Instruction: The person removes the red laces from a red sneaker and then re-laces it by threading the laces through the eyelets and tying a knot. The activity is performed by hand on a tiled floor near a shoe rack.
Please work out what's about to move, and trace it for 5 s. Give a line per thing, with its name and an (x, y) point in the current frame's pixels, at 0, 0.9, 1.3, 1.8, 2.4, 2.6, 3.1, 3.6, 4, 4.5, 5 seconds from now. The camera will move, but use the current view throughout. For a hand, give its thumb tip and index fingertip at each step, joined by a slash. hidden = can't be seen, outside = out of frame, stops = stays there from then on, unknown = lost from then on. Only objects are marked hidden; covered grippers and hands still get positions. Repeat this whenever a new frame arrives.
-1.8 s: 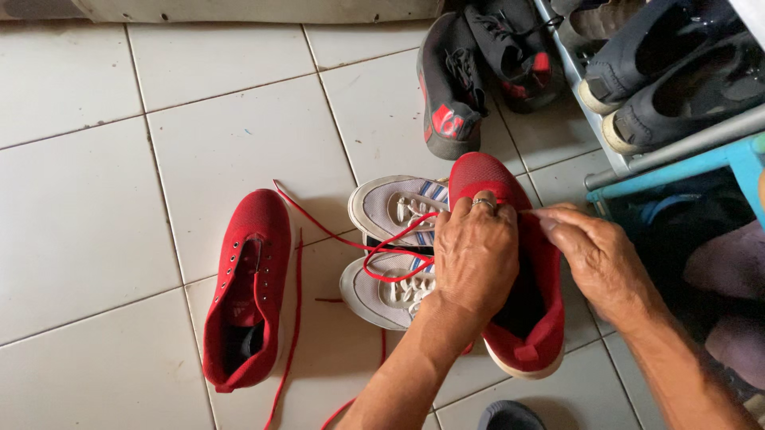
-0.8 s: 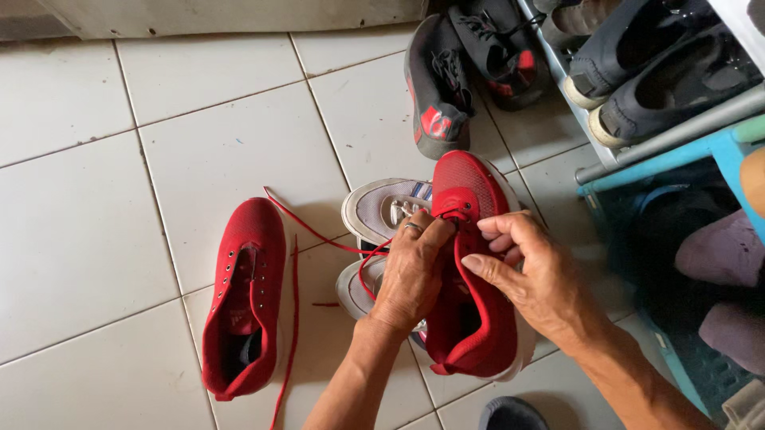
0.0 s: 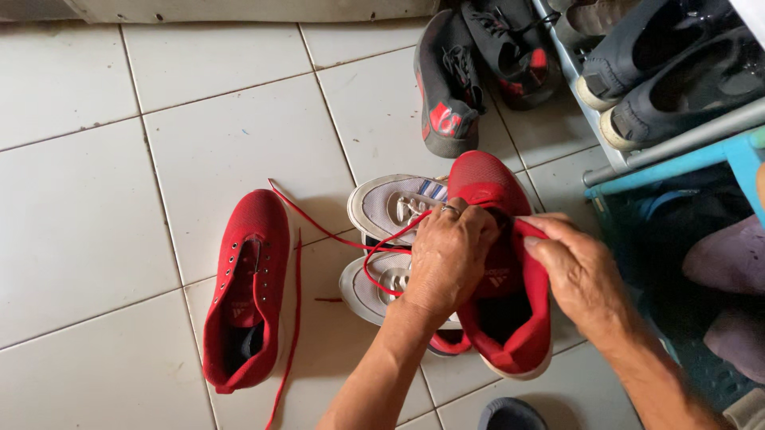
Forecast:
red sneaker: (502, 263) (517, 264) (510, 266) (487, 263) (492, 261) (490, 264) (500, 261) (497, 262) (496, 261) (497, 261) (505, 243)
red shoelace: (390, 242) (389, 242) (393, 242) (521, 218) (501, 223) (518, 224) (492, 216) (460, 226) (458, 230) (479, 220) (493, 229)
left hand: (490, 230)/(487, 227) (497, 232)/(494, 218) (492, 221)/(493, 210) (457, 247)/(429, 190) (465, 248)/(407, 183) (461, 255)/(406, 185) (487, 241)/(447, 204) (440, 236)/(442, 243) (436, 236)/(441, 246) (462, 239)/(443, 238) (492, 280)/(444, 211)
right hand: (533, 243)/(520, 224) (556, 239)/(531, 223) (534, 215)/(519, 213) (676, 169)/(681, 170) (556, 216)/(561, 215) (648, 202)/(655, 204) (540, 229)/(528, 206) (507, 262)/(521, 223) (502, 262)/(519, 229) (499, 274)/(518, 237) (529, 292)/(537, 254)

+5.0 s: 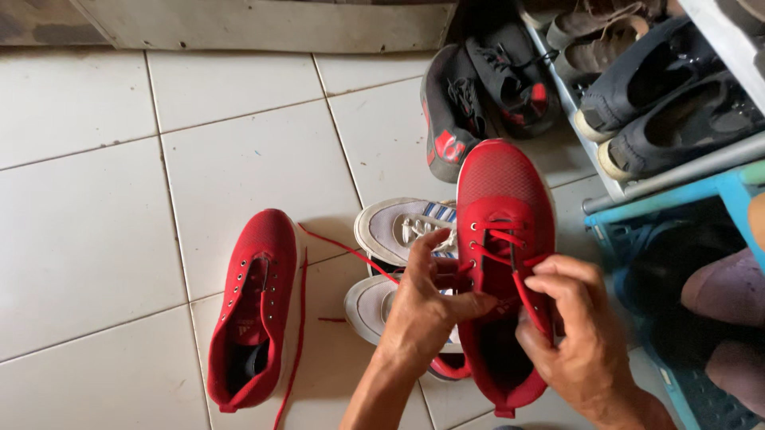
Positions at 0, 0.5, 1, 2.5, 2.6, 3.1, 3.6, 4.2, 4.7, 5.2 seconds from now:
red sneaker: (504, 265) (509, 261) (489, 272) hidden hidden hidden hidden hidden hidden hidden
red shoelace: (493, 252) (498, 257) (480, 263) hidden hidden hidden hidden hidden hidden hidden
left hand: (492, 301)/(446, 233) (501, 313)/(451, 229) (467, 318)/(432, 230) unknown
right hand: (528, 314)/(535, 278) (530, 320)/(542, 285) (508, 329)/(524, 294) unknown

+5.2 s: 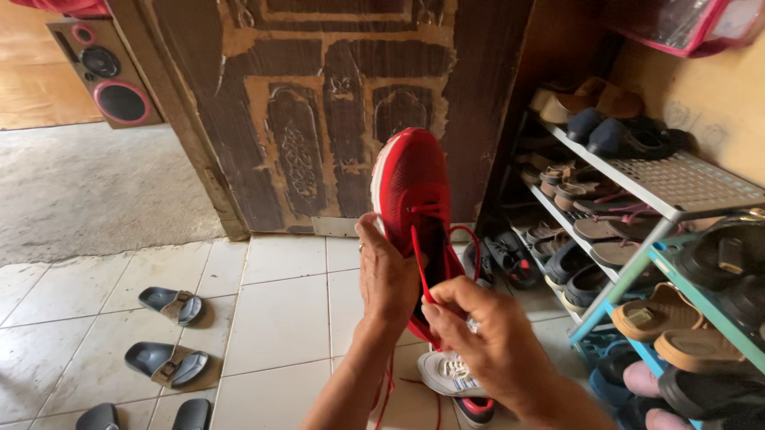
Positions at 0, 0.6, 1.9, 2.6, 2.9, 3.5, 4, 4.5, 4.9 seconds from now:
red sneaker: (420, 232) (401, 230) (440, 229) (445, 228) (470, 227) (460, 232) (433, 235) (436, 236) (425, 234)
red shoelace: (421, 268) (418, 259) (411, 303) (405, 302) (432, 308) (472, 254) (452, 257) (464, 279) (471, 263)
left hand: (419, 253)/(376, 218) (406, 245)/(357, 217) (457, 268)/(425, 225) (458, 261)/(436, 219) (483, 288)/(443, 208) (463, 277)/(442, 210) (439, 268)/(419, 216) (441, 270)/(413, 221) (434, 263)/(412, 219)
right hand: (429, 310)/(431, 310) (450, 341)/(425, 274) (479, 293)/(475, 245) (488, 252)/(473, 233) (490, 243)/(479, 233) (510, 245)/(514, 268) (513, 248)/(482, 232) (532, 242)/(503, 203) (554, 248)/(519, 201)

